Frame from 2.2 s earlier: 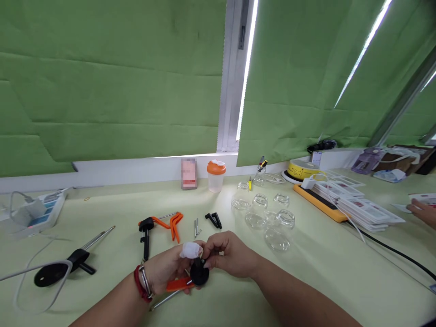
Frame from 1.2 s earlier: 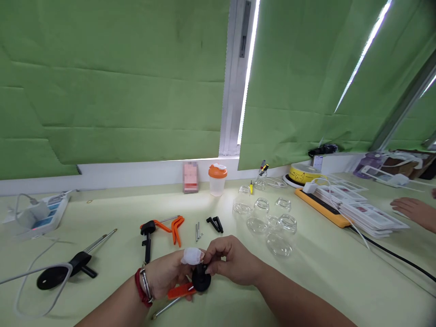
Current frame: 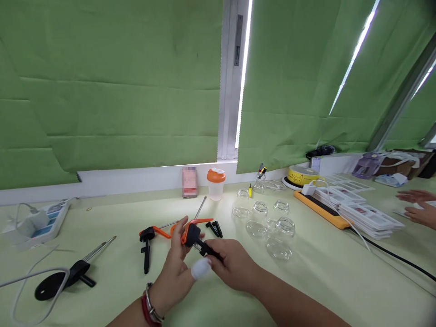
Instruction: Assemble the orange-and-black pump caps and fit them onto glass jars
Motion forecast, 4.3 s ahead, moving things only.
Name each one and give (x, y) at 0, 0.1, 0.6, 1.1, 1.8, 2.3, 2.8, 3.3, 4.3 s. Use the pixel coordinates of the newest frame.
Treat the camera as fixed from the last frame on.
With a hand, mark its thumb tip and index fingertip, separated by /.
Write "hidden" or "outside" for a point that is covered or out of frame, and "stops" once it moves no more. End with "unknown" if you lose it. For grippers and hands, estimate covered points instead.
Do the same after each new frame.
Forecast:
orange-and-black pump cap assembly: (192, 235) (188, 242) (182, 239) (124, 242) stops
black pump cap with metal rod: (79, 270) (79, 270) (79, 270) (79, 270) (79, 270) (72, 277) (79, 258) (144, 231) (186, 259)
orange pump lever: (176, 233) (176, 233) (176, 233) (176, 233) (176, 233) (176, 233) (174, 236) (180, 233) (213, 225)
left hand: (206, 258)/(189, 221) (199, 242)/(193, 230) (192, 236)/(187, 233) (131, 228)/(128, 228) (106, 236)/(99, 240) (89, 259)/(86, 255) (102, 241)/(90, 244) (155, 213)/(155, 219) (198, 263)/(189, 265)
right hand: (208, 258)/(206, 259) (210, 257)/(205, 254) (206, 260)/(200, 244) (210, 258)/(203, 247) (197, 270)/(193, 268) (182, 265)/(175, 255) (184, 258)/(183, 259) (187, 251)/(184, 257) (220, 235)/(217, 237)

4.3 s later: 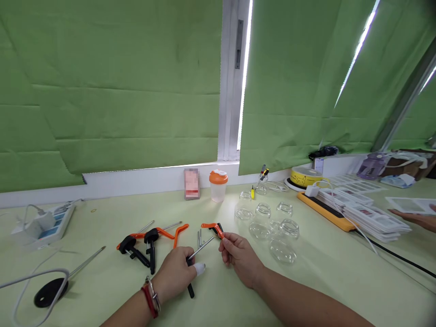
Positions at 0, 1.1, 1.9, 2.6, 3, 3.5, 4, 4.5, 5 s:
black pump cap with metal rod: (189, 261) (186, 259) (187, 259) (191, 258) (201, 272) (203, 276) (205, 274) (207, 270) (208, 275)
orange pump lever: (215, 227) (214, 237) (211, 245) (208, 257) (209, 271) (209, 283) (210, 281) (212, 266) (213, 276)
left hand: (201, 265)/(192, 267) (198, 259)/(192, 264) (199, 259)/(194, 263) (208, 270)/(204, 259) (219, 295)/(210, 272) (218, 312)/(216, 261) (208, 309)/(217, 254) (218, 297)/(220, 263) (215, 306)/(220, 267)
right hand: (223, 237)/(220, 239) (219, 260)/(212, 235) (216, 256)/(208, 250) (220, 270)/(212, 268) (224, 280)/(220, 287) (223, 291)/(222, 289) (225, 288)/(226, 284) (228, 271)/(232, 281) (229, 282)/(231, 283)

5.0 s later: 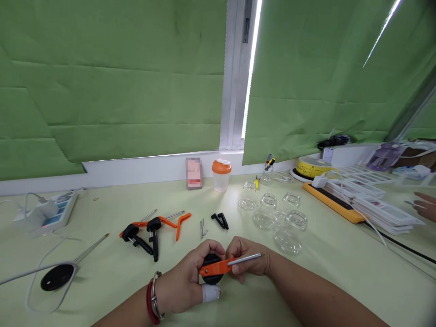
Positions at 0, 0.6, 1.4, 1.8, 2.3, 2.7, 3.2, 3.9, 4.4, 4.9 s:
black pump cap with metal rod: (212, 269) (211, 269) (206, 264) (179, 228) (179, 228) (187, 235) (199, 246) (207, 252) (212, 257) (210, 256)
orange pump lever: (217, 268) (217, 267) (216, 260) (184, 217) (184, 217) (193, 225) (207, 237) (214, 242) (218, 245) (205, 249)
small metal pin: (201, 228) (201, 228) (201, 228) (201, 228) (197, 233) (194, 267) (194, 302) (217, 231) (210, 236) (206, 249)
left hand: (219, 297)/(224, 259) (217, 294)/(223, 257) (210, 253)/(218, 239) (177, 216)/(183, 215) (176, 216)/(182, 216) (184, 220)/(193, 222) (200, 229)/(204, 237) (205, 232)/(214, 241) (209, 236)/(219, 246) (204, 233)/(215, 247)
right hand: (233, 273)/(235, 273) (234, 273)/(234, 272) (227, 266)/(228, 272) (211, 249)/(201, 239) (205, 256)/(196, 251) (197, 301)/(197, 299) outside (215, 216)/(214, 211) (210, 227)/(210, 222) (210, 244)/(203, 242)

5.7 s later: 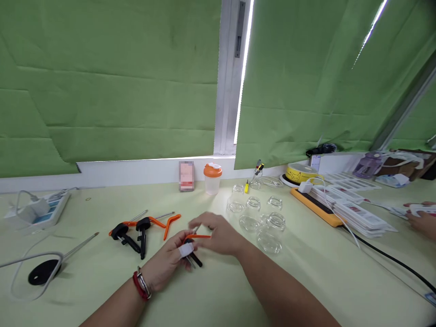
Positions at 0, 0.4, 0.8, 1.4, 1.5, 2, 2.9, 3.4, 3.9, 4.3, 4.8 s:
black pump cap with metal rod: (189, 248) (180, 241) (179, 240) (174, 239) (174, 239) (178, 243) (181, 240) (179, 241) (181, 241) (181, 241) (179, 238)
orange pump lever: (195, 236) (185, 225) (182, 225) (176, 224) (175, 224) (182, 227) (183, 229) (182, 229) (183, 229) (184, 229) (180, 226)
black plastic nozzle tube: (210, 220) (211, 219) (216, 215) (219, 216) (215, 218) (205, 245) (205, 245) (204, 245) (204, 246) (203, 247) (197, 249)
left hand: (195, 244)/(200, 236) (186, 231)/(188, 229) (185, 230)/(184, 225) (180, 228)/(180, 221) (179, 228)/(180, 220) (185, 231)/(186, 226) (194, 244)/(189, 228) (193, 249)/(188, 228) (193, 250)/(187, 225) (194, 250)/(190, 227) (190, 246)/(179, 223)
right hand: (198, 236)/(192, 225) (214, 219)/(209, 221) (219, 220)/(213, 218) (223, 220)/(217, 213) (218, 222)/(212, 215) (208, 250)/(199, 245) (207, 249)/(199, 248) (205, 250)/(197, 248) (204, 252)/(196, 249) (204, 252)/(195, 248) (194, 256)/(188, 246)

